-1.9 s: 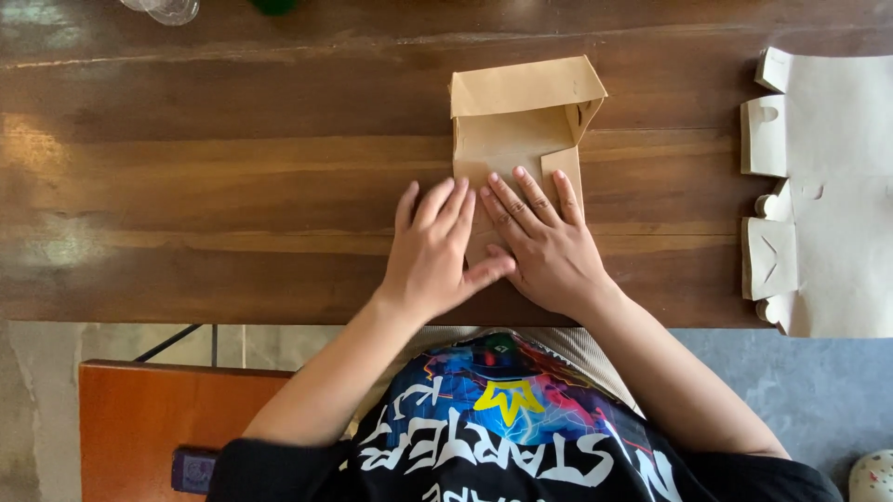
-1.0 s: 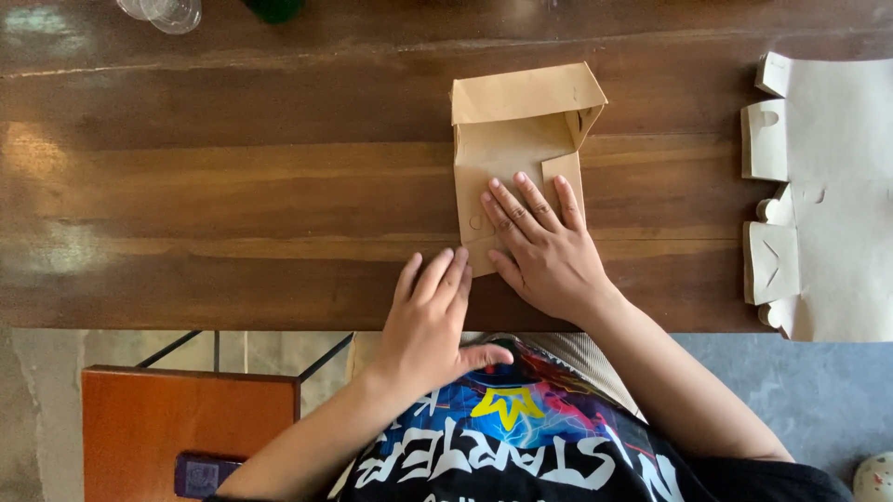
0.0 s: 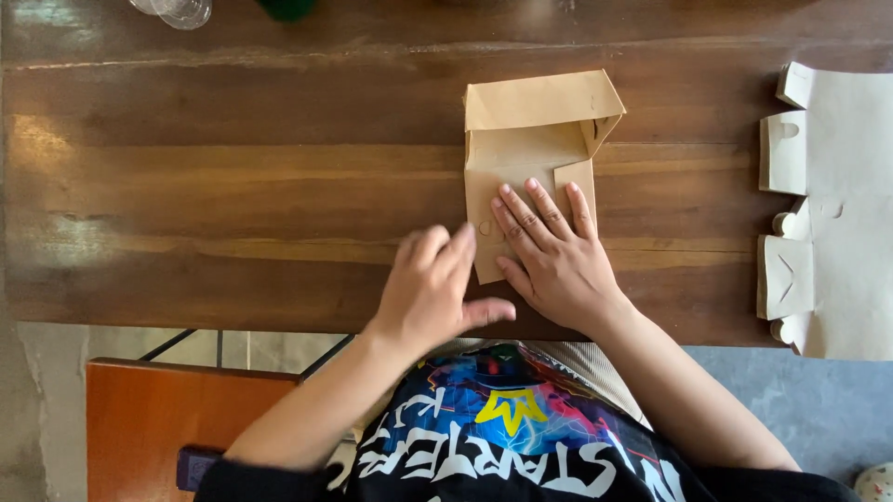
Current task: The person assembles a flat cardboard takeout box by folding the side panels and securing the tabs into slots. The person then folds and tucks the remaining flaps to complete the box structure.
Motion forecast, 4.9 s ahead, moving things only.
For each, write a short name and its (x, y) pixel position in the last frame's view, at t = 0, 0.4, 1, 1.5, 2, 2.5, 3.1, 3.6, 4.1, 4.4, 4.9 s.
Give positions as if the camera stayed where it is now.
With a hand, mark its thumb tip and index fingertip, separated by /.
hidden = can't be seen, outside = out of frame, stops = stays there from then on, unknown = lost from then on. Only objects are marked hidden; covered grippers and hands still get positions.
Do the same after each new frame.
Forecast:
left hand: (512, 313)/(472, 243) (511, 328)/(472, 252) (515, 260)/(470, 191) (520, 326)/(475, 250) (519, 348)/(475, 264) (514, 273)/(470, 200) (516, 279)/(472, 211) (521, 359)/(481, 282) (523, 320)/(477, 247) (526, 321)/(479, 251) (530, 330)/(476, 256)

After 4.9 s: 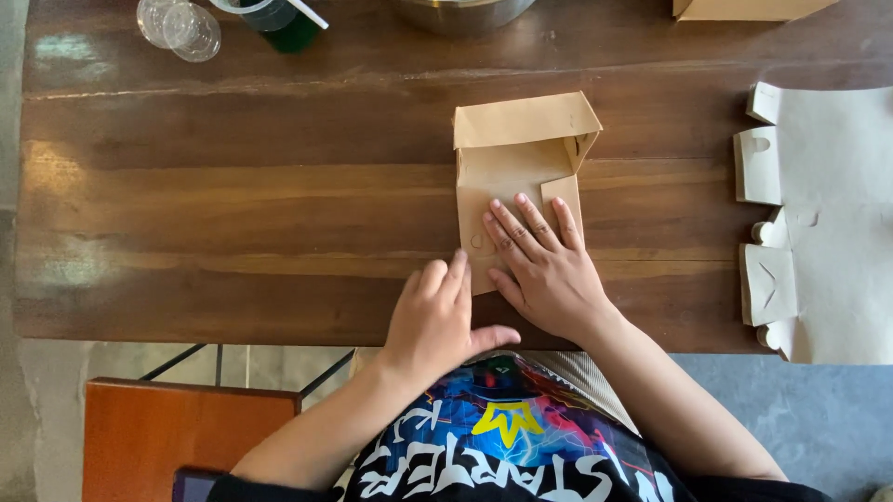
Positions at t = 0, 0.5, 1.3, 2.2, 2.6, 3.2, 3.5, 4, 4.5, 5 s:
brown cardboard takeout box: (520, 183) (520, 183) (519, 183) (523, 184) (524, 178) (530, 163) (529, 161) (551, 161) stops
left hand: (521, 338)/(468, 267) (517, 265)/(467, 211) (514, 293)/(466, 231) (478, 303)/(495, 222) (479, 259)/(465, 225) (583, 237)/(566, 227) (581, 222)/(566, 225) (577, 217)/(577, 225) (587, 222)/(586, 233) (582, 218)/(578, 226)
right hand: (490, 275)/(483, 217) (491, 276)/(484, 218) (489, 277)/(484, 217) (544, 283)/(553, 208) (574, 278)/(593, 215) (587, 254)/(588, 219) (600, 224)/(606, 209) (601, 228)/(621, 202) (607, 230)/(623, 204) (607, 233)/(614, 220)

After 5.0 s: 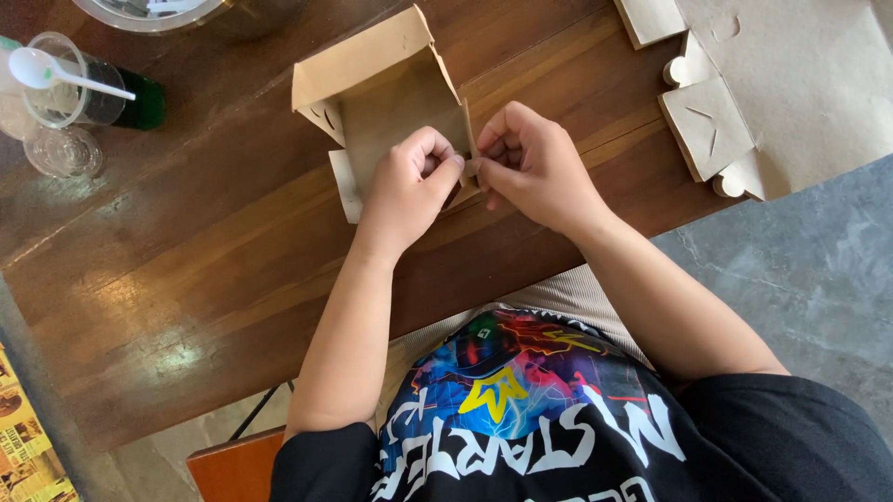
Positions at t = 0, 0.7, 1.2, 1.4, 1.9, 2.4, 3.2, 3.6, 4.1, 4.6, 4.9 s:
left hand: (455, 162)/(455, 171) (457, 170)/(461, 159) (459, 170)/(464, 151) (430, 154)/(438, 142) (352, 211)/(354, 231) (357, 206)/(365, 216) (367, 195)/(381, 206) (369, 196)/(381, 206) stops
right hand: (480, 168)/(479, 151) (482, 167)/(479, 165) (468, 167)/(484, 147) (468, 169)/(478, 138) (416, 144)/(436, 142) (386, 200)/(391, 191) (400, 187)/(403, 191) (395, 192)/(388, 188) (398, 188)/(392, 181) (394, 186)/(389, 181) (397, 189)/(382, 182)

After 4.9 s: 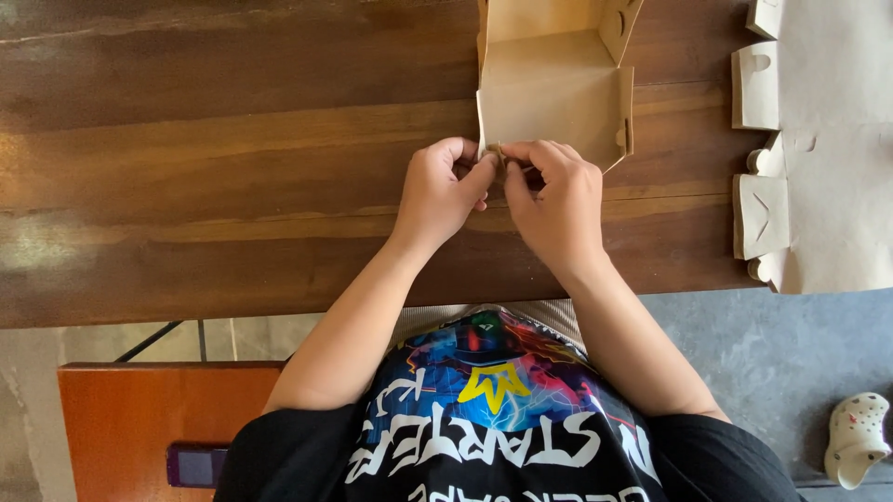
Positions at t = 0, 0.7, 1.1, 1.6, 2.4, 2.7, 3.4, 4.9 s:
brown cardboard takeout box: (555, 82) (558, 83) (557, 82) (549, 80) (549, 79) (546, 77) (488, 165) (515, 100)
left hand: (494, 163)/(494, 171) (491, 153)/(490, 166) (495, 155)/(494, 166) (490, 163)/(491, 168) (481, 155)/(487, 164) (477, 162)/(491, 160) (363, 145)/(375, 155) (432, 16)/outside
right hand: (515, 162)/(505, 150) (511, 160)/(503, 145) (515, 160)/(505, 144) (509, 159)/(501, 146) (517, 158)/(501, 145) (511, 161)/(496, 152) (585, 192)/(574, 207) (537, 124)/(544, 68)

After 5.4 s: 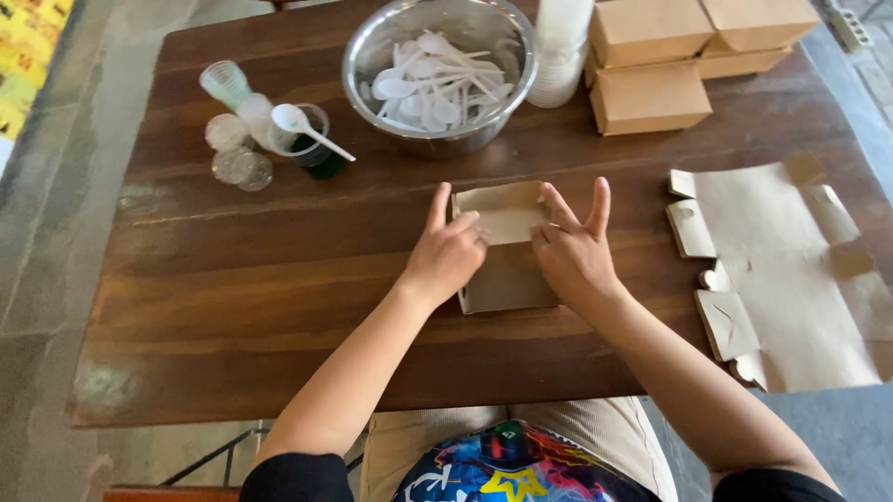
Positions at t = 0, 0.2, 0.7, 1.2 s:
brown cardboard takeout box: (507, 247) (508, 247) (556, 221) (592, 212)
left hand: (481, 246)/(482, 246) (479, 241)/(478, 249) (525, 207)/(523, 215) (550, 193)/(546, 218)
right hand: (540, 235)/(532, 232) (541, 235)/(533, 239) (590, 196)/(590, 208) (644, 198)/(638, 210)

